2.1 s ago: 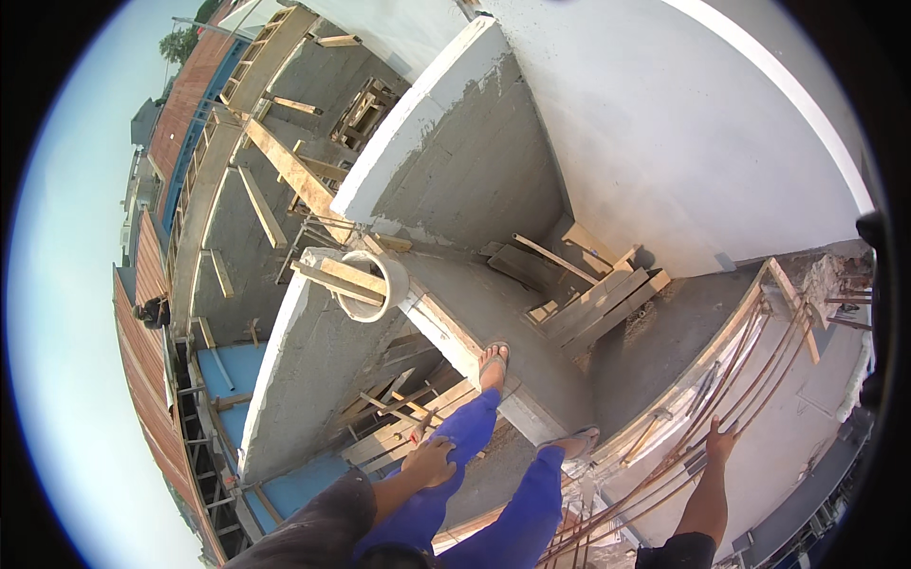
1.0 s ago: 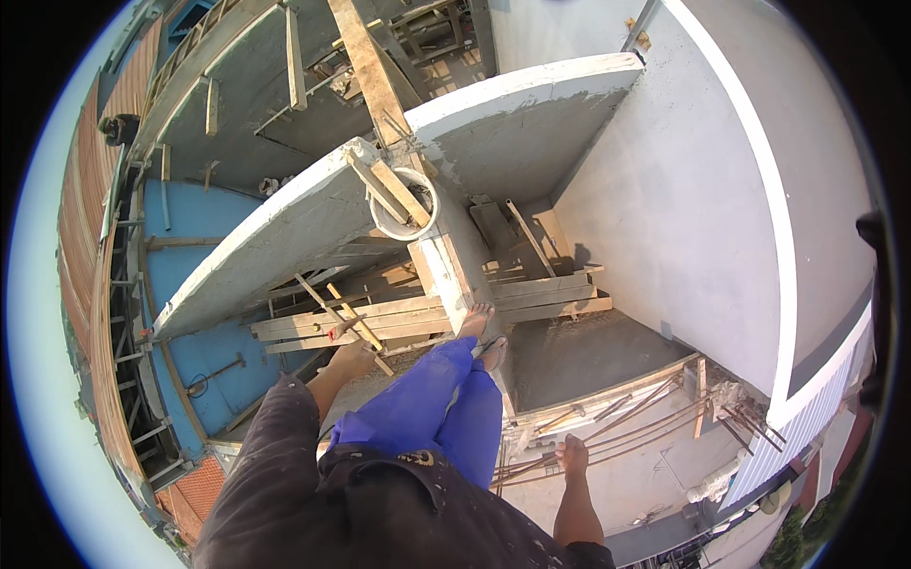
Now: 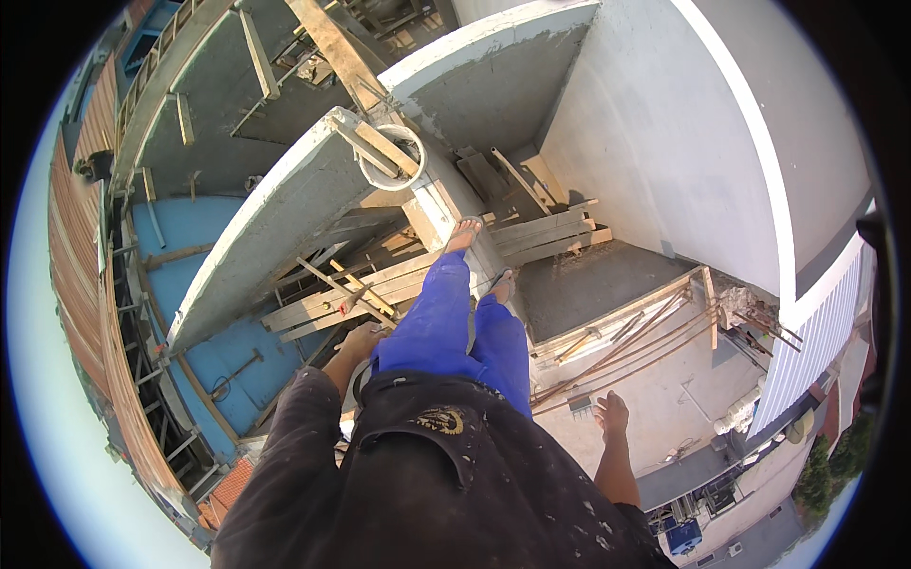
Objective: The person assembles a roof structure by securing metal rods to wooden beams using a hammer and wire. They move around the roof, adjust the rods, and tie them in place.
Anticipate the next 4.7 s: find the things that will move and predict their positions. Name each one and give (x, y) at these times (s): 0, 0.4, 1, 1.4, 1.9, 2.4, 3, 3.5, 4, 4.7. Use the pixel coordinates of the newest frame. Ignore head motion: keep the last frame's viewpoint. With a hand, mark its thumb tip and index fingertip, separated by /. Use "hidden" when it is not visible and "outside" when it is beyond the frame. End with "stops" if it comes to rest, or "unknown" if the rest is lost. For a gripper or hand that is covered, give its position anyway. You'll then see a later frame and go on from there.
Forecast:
left hand: (387, 336)/(380, 328) (368, 296)/(366, 290) (346, 239)/(340, 245) (349, 234)/(344, 233) (343, 210)/(343, 208) outside outside outside outside unknown
right hand: (611, 390)/(606, 393) (602, 371)/(598, 374) (600, 343)/(595, 346) (586, 387)/(580, 390) (645, 385)/(640, 390) (670, 103)/(685, 115) (689, 39)/(717, 71) (673, 45)/(708, 75) (666, 42)/(701, 70) (701, 12)/(696, 21)

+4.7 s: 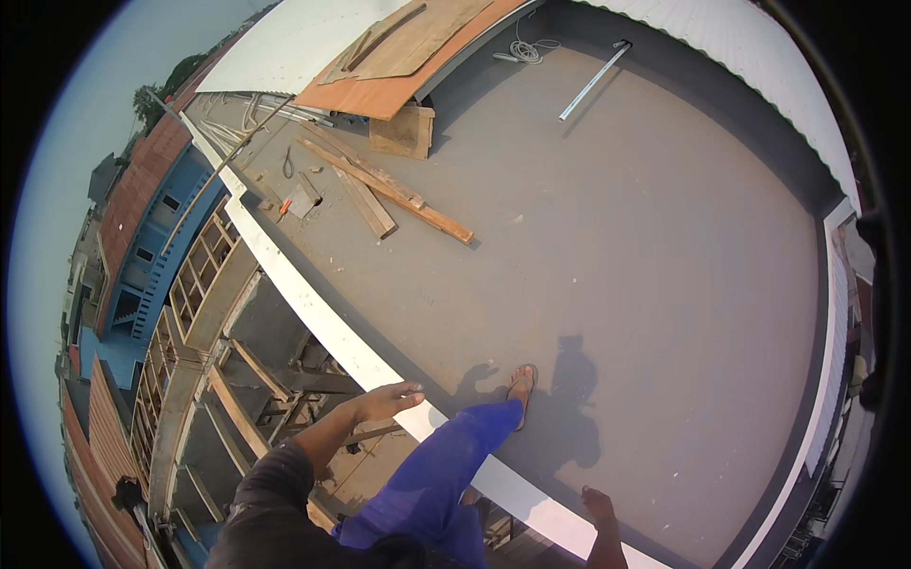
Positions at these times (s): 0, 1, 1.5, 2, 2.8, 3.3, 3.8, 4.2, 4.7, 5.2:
looped bundle of tie wire: (288, 164) (288, 164) (288, 164) (288, 164) (288, 164) (288, 164) (288, 164) (255, 154) (222, 167) (200, 146)
left hand: (421, 399)/(418, 387) (386, 337)/(382, 356) (347, 194)/(349, 213) (326, 303)/(334, 320) (255, 195)/(261, 210) (286, 174)/(293, 189) (305, 164)/(314, 168) (268, 165)/(279, 171) (213, 176)/(223, 175) (189, 157)/(209, 158)
right hand: (587, 488)/(583, 495) (656, 329)/(650, 337) (582, 272)/(585, 266) (408, 100)/(413, 107) (344, 120)/(353, 124) (311, 157)/(316, 159) (293, 177)/(300, 176) (273, 143)/(273, 144) (222, 130)/(219, 133) (205, 132)/(205, 136)

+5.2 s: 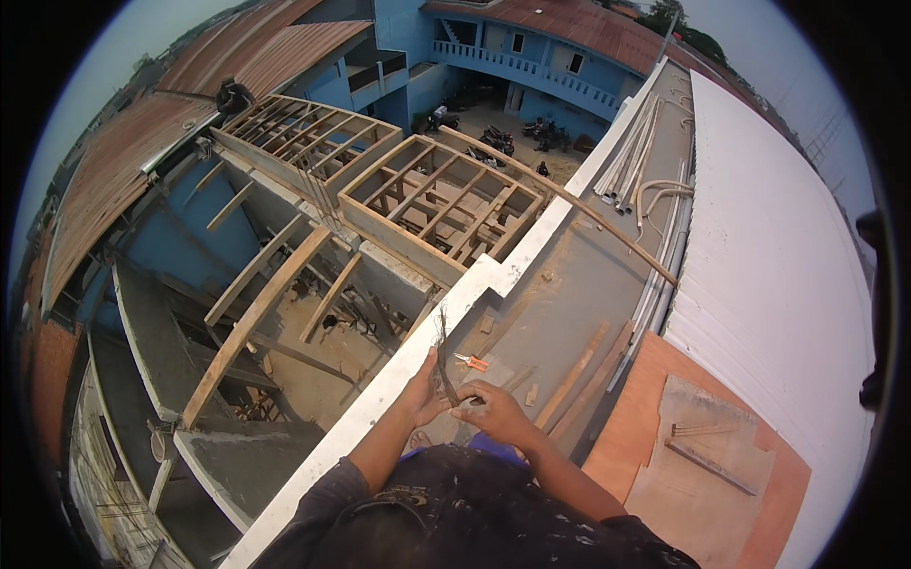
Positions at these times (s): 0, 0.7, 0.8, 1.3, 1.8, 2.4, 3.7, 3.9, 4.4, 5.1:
looped bundle of tie wire: (446, 378) (486, 357) (484, 353) (445, 345) (444, 387) (430, 390) (446, 391) (443, 393) (387, 444) (501, 358)
left hand: (431, 346)/(457, 355) (491, 369)/(484, 370) (478, 362)/(469, 366) (442, 347)/(433, 347) (386, 372)/(415, 376) (424, 362)/(439, 368) (414, 352)/(414, 354) (387, 381)/(390, 381) (352, 477)/(348, 476) (473, 328)/(455, 352)
right hand: (455, 414)/(457, 399) (493, 356)/(494, 361) (488, 351)/(490, 358) (455, 336)/(460, 344) (452, 368)/(454, 372) (442, 432)/(439, 429) (469, 406)/(473, 408) (450, 431)/(473, 435) (675, 159)/(662, 166) (715, 381)/(702, 399)

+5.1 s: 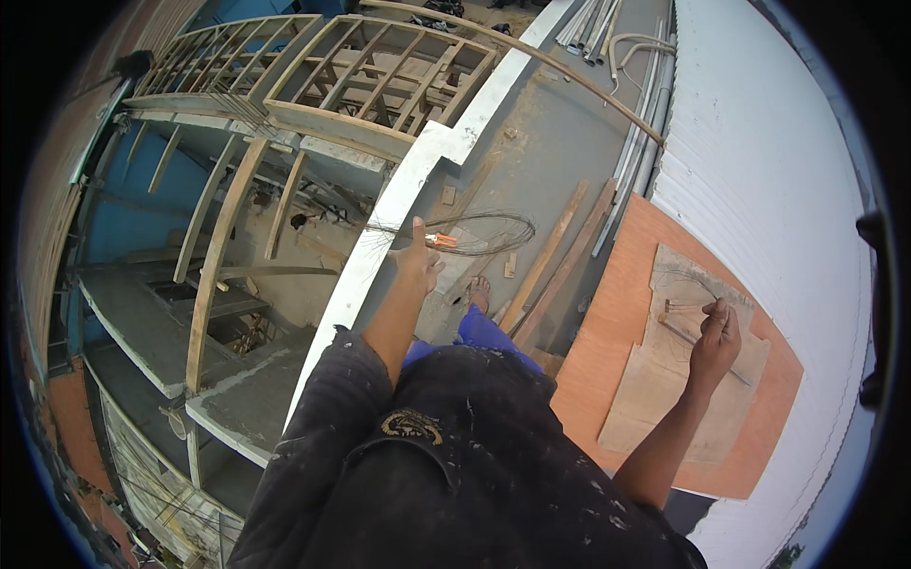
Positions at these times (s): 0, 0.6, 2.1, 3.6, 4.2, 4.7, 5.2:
looped bundle of tie wire: (470, 232) (486, 217) stops
thin strands of tie wire: (705, 289) (457, 270) (325, 335) (250, 458) (157, 318) (220, 365) (214, 365)
left hand: (417, 220)/(406, 248) (376, 195)/(383, 190) (322, 350)/(342, 350) (184, 557)/(181, 552) (153, 401)/(156, 390) (185, 350)/(199, 331) (182, 365)/(197, 339)
right hand: (722, 299)/(704, 314) (510, 319)/(513, 320) (329, 335)/(298, 318) (320, 255)/(311, 256) (217, 200)/(195, 194) (239, 373)/(224, 372) (243, 385)/(231, 381)

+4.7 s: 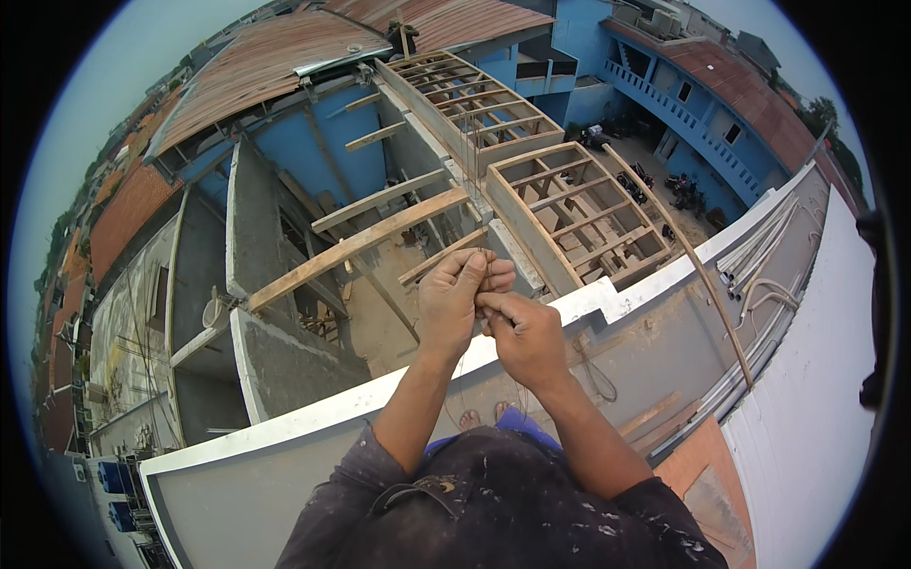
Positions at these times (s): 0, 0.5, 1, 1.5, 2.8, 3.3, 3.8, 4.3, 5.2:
thin strands of tie wire: (484, 289) (495, 283) (383, 357) (401, 339) (378, 352) (381, 356) (478, 313) (480, 350) (457, 376)
left hand: (476, 254)/(489, 257) (483, 257)/(500, 258) (245, 296)/(244, 294) (315, 264)/(325, 258) (250, 253)/(249, 251) (241, 225)/(244, 221) (425, 253)/(424, 242) (462, 336)/(449, 326) (407, 332)/(408, 330)
right hand: (491, 306)/(481, 295) (497, 314)/(483, 305) (494, 410)/(483, 412) (458, 334)/(467, 281) (479, 426)/(483, 453) (463, 429)/(460, 444) (510, 366)/(501, 372) (510, 379)/(510, 372) (511, 400)/(505, 414)

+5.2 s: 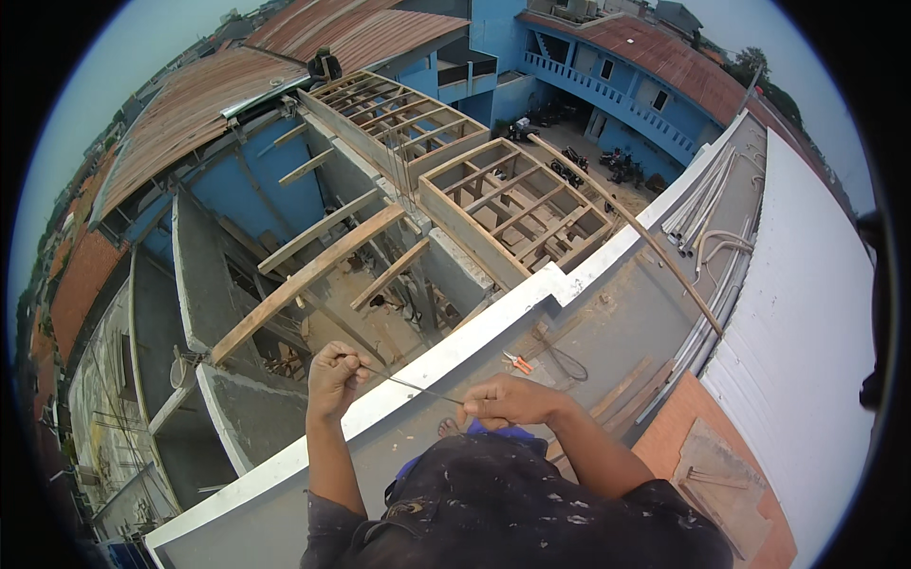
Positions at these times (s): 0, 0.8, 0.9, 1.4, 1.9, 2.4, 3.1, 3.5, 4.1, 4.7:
thin strands of tie wire: (413, 387) (422, 373) (398, 399) (416, 357) (361, 474) (302, 542) outside outside (157, 544) (179, 538)
left hand: (356, 354)/(357, 351) (320, 348)/(318, 348) (317, 352)/(314, 354) (319, 397)/(323, 403) (312, 544)/(327, 547) outside outside outside (139, 544)/(141, 540) (164, 539)/(171, 535)
right hand: (470, 400)/(468, 414) (513, 383)/(516, 398) (517, 406)/(524, 419) (514, 331)/(521, 347) (400, 388)/(409, 389) (312, 474)/(311, 472) (222, 526)/(233, 531) (181, 542)/(189, 544) (170, 545)/(176, 544) (186, 537)/(193, 538)

